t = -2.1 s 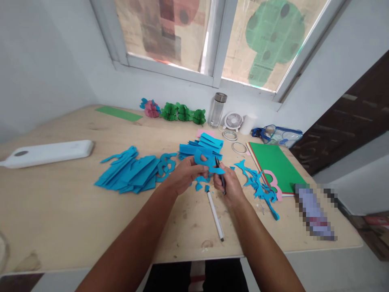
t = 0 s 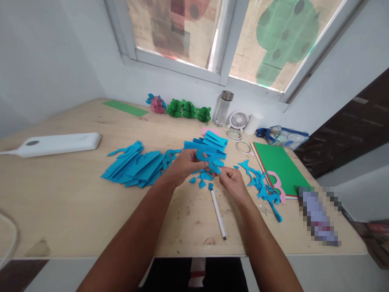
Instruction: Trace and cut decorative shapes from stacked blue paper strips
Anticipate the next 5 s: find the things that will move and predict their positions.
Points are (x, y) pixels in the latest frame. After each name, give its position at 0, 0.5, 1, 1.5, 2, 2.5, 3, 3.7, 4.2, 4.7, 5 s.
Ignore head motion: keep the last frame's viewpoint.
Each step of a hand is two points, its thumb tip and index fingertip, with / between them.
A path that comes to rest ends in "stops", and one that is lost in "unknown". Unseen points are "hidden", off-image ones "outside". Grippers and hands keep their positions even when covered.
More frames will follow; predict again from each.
small black scissors: (219, 172) (219, 171) (220, 172) (219, 170) (220, 170) (220, 171) (222, 170) (225, 165) (230, 166) (223, 165) (217, 172)
curved blue paper cutout: (210, 161) (210, 159) (211, 158) (212, 157) (212, 157) (212, 158) (213, 157) (213, 162) (216, 166) (214, 159) (213, 159)
left hand: (214, 167)/(208, 161) (214, 166)/(208, 161) (216, 164)/(211, 160) (218, 163)/(213, 160) (217, 163)/(212, 159) (216, 164)/(212, 161) (218, 163)/(212, 161) (215, 169)/(212, 164) (218, 176)/(215, 175) (209, 164)/(206, 163) (206, 164)/(204, 163)
right hand: (218, 168)/(222, 183) (218, 168)/(221, 183) (219, 167)/(220, 182) (220, 166)/(217, 179) (221, 167)/(221, 181) (221, 168)/(218, 181) (222, 166)/(218, 178) (225, 164)/(220, 175) (220, 168)/(223, 174) (224, 163)/(219, 177) (216, 169)/(214, 184)

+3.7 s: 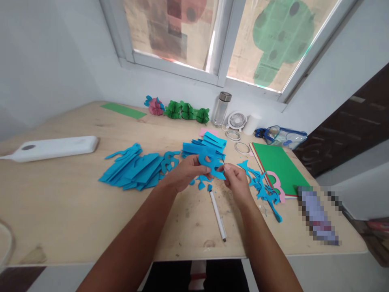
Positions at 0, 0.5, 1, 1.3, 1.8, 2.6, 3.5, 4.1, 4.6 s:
small black scissors: (224, 166) (229, 167) (221, 166) (216, 173) (214, 176) stops
left hand: (214, 171)/(210, 165) (217, 177)/(213, 177) (208, 165)/(205, 165) (205, 166)/(202, 165) (206, 170)/(204, 168) stops
right hand: (224, 165)/(219, 176) (218, 169)/(221, 175) (223, 164)/(218, 178) (215, 170)/(213, 185) (212, 173)/(212, 188) stops

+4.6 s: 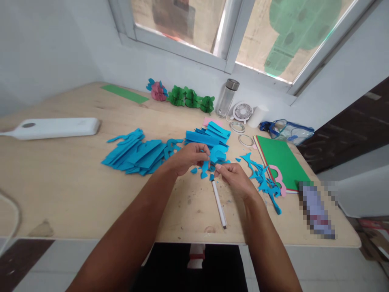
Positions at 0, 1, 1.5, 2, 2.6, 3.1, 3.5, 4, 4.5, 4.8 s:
small black scissors: (217, 166) (216, 166) (220, 160) (223, 161) stops
curved blue paper cutout: (218, 155) (217, 154) (217, 150) (219, 148) stops
left hand: (209, 161)/(208, 158) (209, 160)/(207, 157) (215, 153)/(210, 151) (220, 152)/(215, 151) stops
right hand: (215, 165)/(216, 180) (215, 166)/(215, 179) (221, 159)/(218, 171) (222, 158)/(222, 173) (227, 155)/(225, 173) (225, 157)/(227, 173) (224, 156)/(226, 171) stops

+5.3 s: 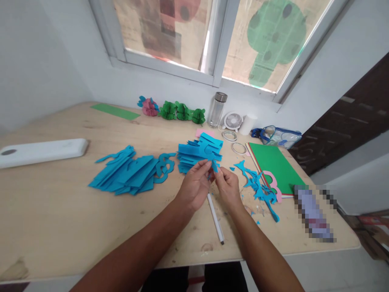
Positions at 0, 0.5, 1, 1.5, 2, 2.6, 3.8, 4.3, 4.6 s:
small black scissors: (216, 174) (215, 173) (226, 164) (231, 165) (231, 166) (231, 165) hidden (232, 165) (229, 166)
curved blue paper cutout: (212, 158) (213, 158) (214, 160) (216, 163) (217, 164) (215, 163) (219, 168) (211, 160) (205, 158)
left hand: (212, 162)/(209, 162) (213, 163)/(209, 165) (213, 162)/(209, 163) (221, 167)/(215, 168) (224, 169)/(217, 169) (216, 167)/(212, 169) (215, 166)/(209, 169) (207, 158)/(202, 161) (187, 153)/(185, 151)
right hand: (215, 169)/(216, 183) (216, 168)/(216, 184) (226, 163)/(219, 173) (221, 168)/(219, 170) stops

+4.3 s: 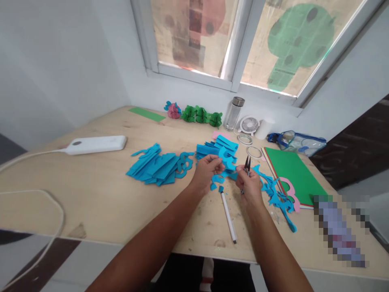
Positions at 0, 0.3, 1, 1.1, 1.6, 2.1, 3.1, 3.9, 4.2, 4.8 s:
small black scissors: (247, 167) (244, 167) (233, 170) (233, 170) (233, 171) (232, 170) (233, 171) (237, 170) (240, 170) (240, 173)
curved blue paper cutout: (227, 161) (221, 158) (186, 161) (185, 158) (185, 162) stops
folded blue paper strip: hidden hidden hidden hidden hidden (157, 169) (205, 162) (226, 173) (225, 165) (217, 159)
left hand: (223, 158)/(219, 160) (206, 152)/(204, 151) (188, 169)/(181, 171) (184, 168)/(178, 168) (162, 170)/(162, 169) (157, 169)/(156, 172) (195, 169)/(195, 175) (231, 167)/(227, 170) (228, 165)/(222, 168) (225, 163)/(221, 166)
right hand: (236, 166)/(238, 170) (233, 168)/(236, 172) (224, 174)/(225, 178) (224, 174)/(225, 178) (224, 174)/(225, 178) (224, 174)/(224, 178) (226, 172)/(222, 176) (229, 170)/(232, 178) (230, 169)/(232, 176) (239, 164)/(232, 170)

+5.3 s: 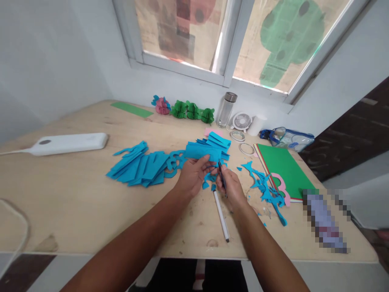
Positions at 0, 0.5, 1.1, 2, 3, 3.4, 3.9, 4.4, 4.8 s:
left hand: (213, 156)/(208, 160) (217, 160)/(213, 166) (215, 160)/(212, 163) (216, 160)/(214, 164) (216, 160)/(213, 165) stops

